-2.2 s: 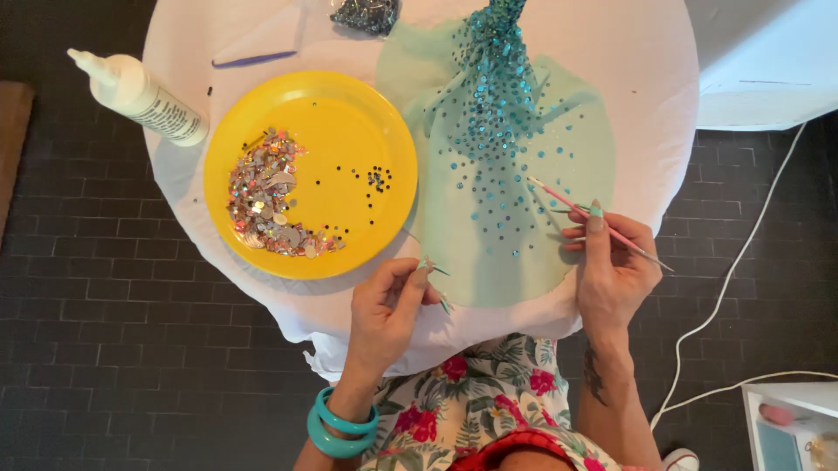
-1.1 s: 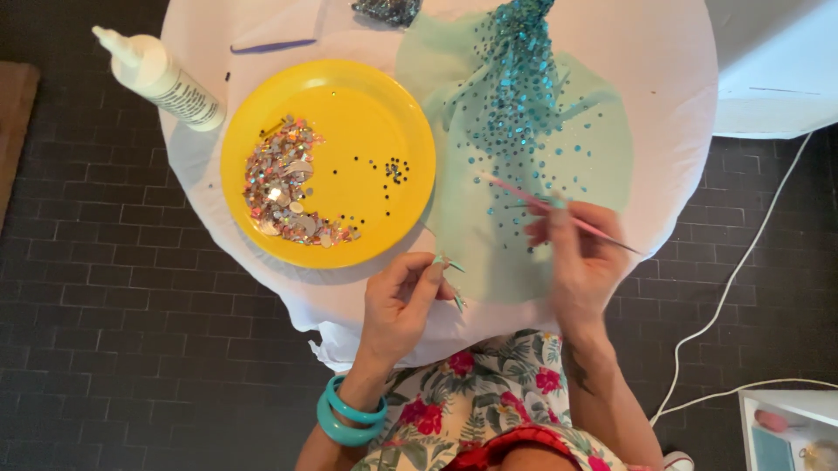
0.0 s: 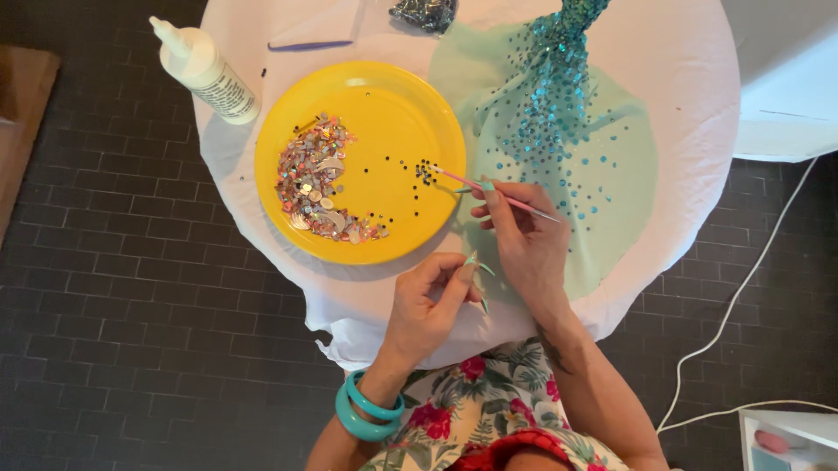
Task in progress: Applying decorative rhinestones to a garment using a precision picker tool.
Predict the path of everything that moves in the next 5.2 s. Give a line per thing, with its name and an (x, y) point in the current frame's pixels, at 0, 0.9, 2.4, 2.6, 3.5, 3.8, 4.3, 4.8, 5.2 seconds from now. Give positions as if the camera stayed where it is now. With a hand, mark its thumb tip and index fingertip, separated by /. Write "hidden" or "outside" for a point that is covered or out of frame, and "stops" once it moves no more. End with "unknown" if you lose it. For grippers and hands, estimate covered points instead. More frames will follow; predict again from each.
pink rhinestone picker tool: (495, 194) (645, 200) (490, 199) (491, 200) (492, 199) (499, 201) (649, 222) (657, 225) (663, 226)
right hand: (490, 194)/(492, 188) (641, 193)/(636, 192) (483, 197)/(486, 192) (482, 198)/(485, 193) (484, 198)/(486, 194) (492, 199)/(493, 195) (643, 210)/(640, 212) (652, 215)/(652, 216) (659, 216)/(657, 217)

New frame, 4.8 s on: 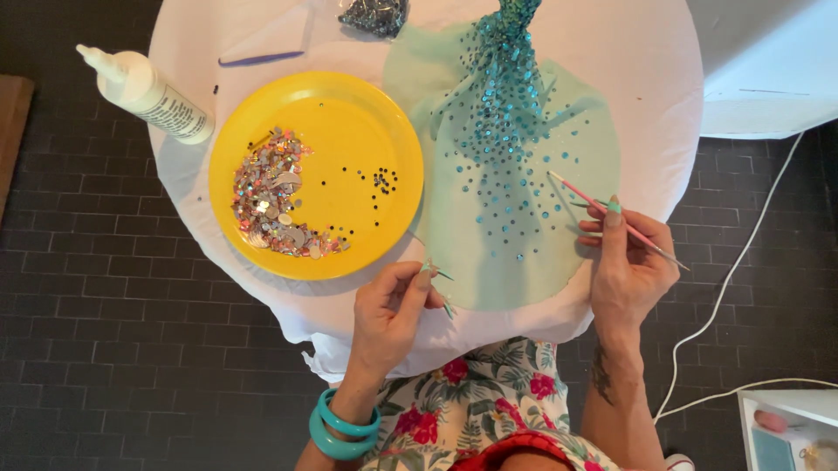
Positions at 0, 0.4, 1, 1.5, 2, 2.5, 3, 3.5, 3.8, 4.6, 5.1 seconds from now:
pink rhinestone picker tool: (618, 220) (623, 221) (453, 196) (452, 197) (473, 199) (454, 198) (453, 200) (522, 206) (630, 211) (635, 218) (468, 196)
right hand: (612, 210)/(613, 210) (619, 210)/(617, 212) (447, 193)/(450, 190) (444, 197)/(447, 192) (465, 196)/(465, 195) (444, 197)/(446, 192) (443, 198)/(445, 194) (521, 201)/(518, 205) (630, 200)/(627, 207) (634, 207)/(631, 212) (462, 192)/(464, 196)

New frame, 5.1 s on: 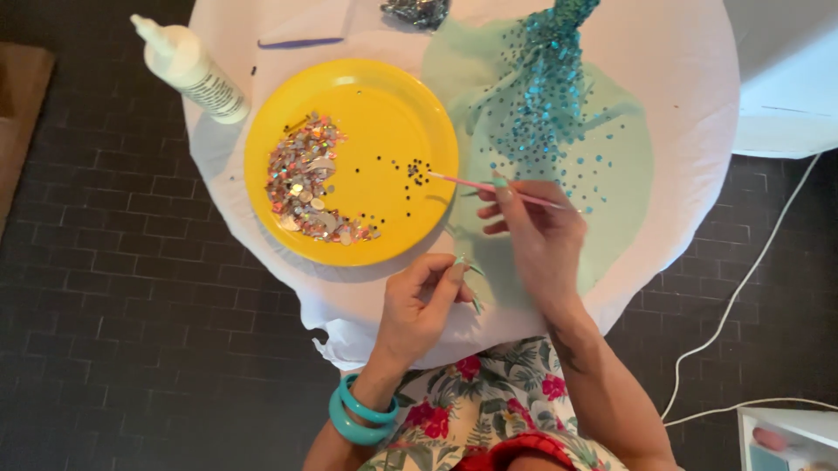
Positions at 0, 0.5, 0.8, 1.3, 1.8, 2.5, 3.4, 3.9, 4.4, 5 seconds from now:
pink rhinestone picker tool: (504, 191) (486, 191) (500, 191) (488, 192) (500, 193) (684, 224) (690, 226) (700, 227) (616, 205) (476, 198)
left hand: (463, 270)/(471, 272) (464, 270)/(470, 272) (462, 270)/(468, 271) (463, 270)/(469, 272) (463, 270)/(469, 272) (455, 272)/(463, 270) (457, 272)/(462, 271) (410, 428)/(382, 439) outside (398, 344)/(410, 339)
right hand: (499, 187)/(500, 191) (476, 188)/(478, 188) (490, 185)/(489, 187) (479, 188)/(480, 189) (492, 188)/(491, 190) (687, 211)/(680, 220) (695, 217)/(687, 221) (708, 216)/(698, 221) (627, 203)/(625, 208) (472, 195)/(476, 193)

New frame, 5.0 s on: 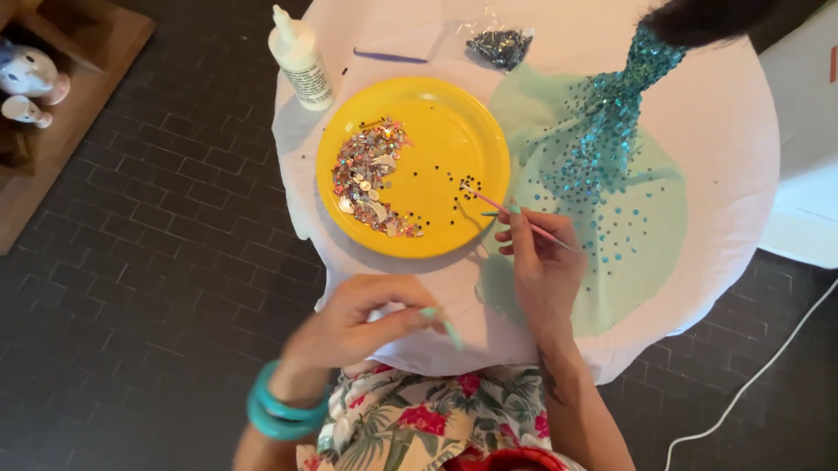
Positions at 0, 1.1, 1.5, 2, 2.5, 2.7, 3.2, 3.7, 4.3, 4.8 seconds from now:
pink rhinestone picker tool: (519, 218) (520, 224) (525, 226) (528, 224) (666, 267) (683, 269) (673, 266) (672, 264) (521, 214) (522, 216)
left hand: (432, 321)/(443, 320) (456, 276)/(454, 295) (455, 277)/(454, 294) (456, 278)/(454, 295) (453, 280)/(451, 297) (451, 278)/(449, 296) (451, 277)/(450, 295) (436, 283)/(430, 227) (456, 279)/(465, 278) (455, 280)/(465, 281)
right hand: (516, 215)/(520, 215) (514, 220)/(517, 221) (519, 222)/(521, 223) (523, 219)/(525, 221) (667, 257)/(663, 265) (688, 260)/(682, 268) (671, 253)/(670, 260) (672, 254)/(673, 257) (517, 208)/(520, 212) (515, 210)/(517, 211)

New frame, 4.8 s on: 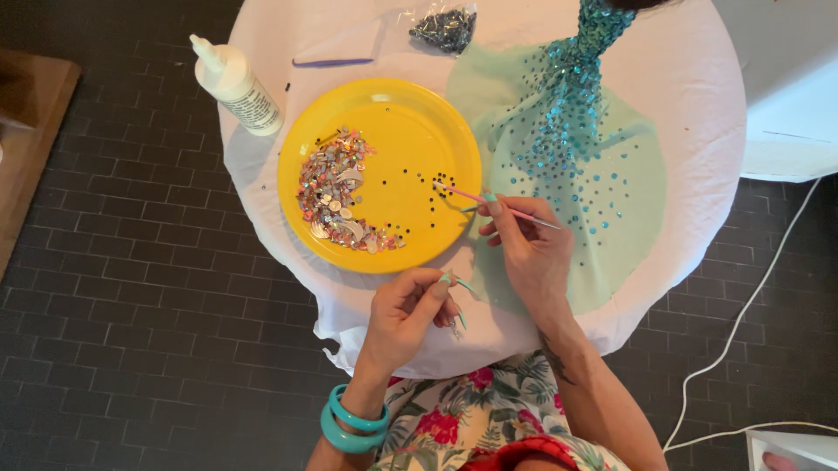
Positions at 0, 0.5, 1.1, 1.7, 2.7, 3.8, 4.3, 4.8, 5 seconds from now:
pink rhinestone picker tool: (499, 207) (610, 223) (657, 208) (660, 207) (501, 203) (500, 204) (499, 203) (506, 205) (539, 212)
left hand: (445, 286)/(455, 284) (440, 286)/(449, 283) (430, 284)/(439, 280) (431, 285)/(441, 281) stops
right hand: (491, 202)/(493, 203) (609, 215)/(605, 224) (658, 199)/(653, 205) (659, 199)/(656, 205) (495, 201)/(498, 201) (495, 204)/(497, 202) (492, 201)/(494, 202) (499, 203)/(500, 204) (537, 208)/(536, 211)

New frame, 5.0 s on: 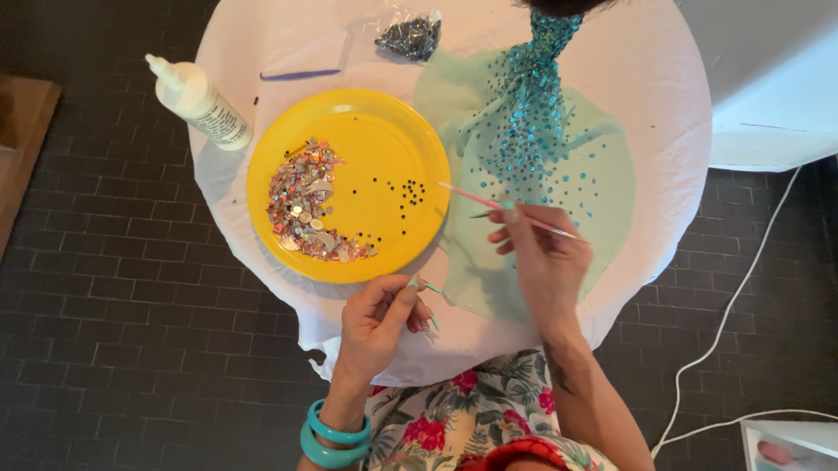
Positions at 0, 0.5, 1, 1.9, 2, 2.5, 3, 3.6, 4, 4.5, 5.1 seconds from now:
pink rhinestone picker tool: (511, 212) (632, 199) (624, 192) (534, 209) (495, 204) (456, 185) (450, 187) (532, 197) (632, 197) stops
left hand: (413, 291)/(424, 288) (406, 293)/(408, 262) (408, 291)/(412, 267) (414, 293)/(421, 280) (415, 292)/(423, 281) (418, 293)/(426, 284) (418, 293)/(427, 285) (415, 294)/(423, 284) stops
right hand: (509, 208)/(508, 211) (630, 190)/(626, 200) (620, 182)/(618, 191) (534, 205)/(535, 212) (486, 200)/(489, 203) (448, 181)/(452, 187) (442, 183)/(447, 187) (531, 188)/(528, 195) (633, 188)/(626, 196) (620, 186)/(618, 195) (633, 188)/(627, 196)

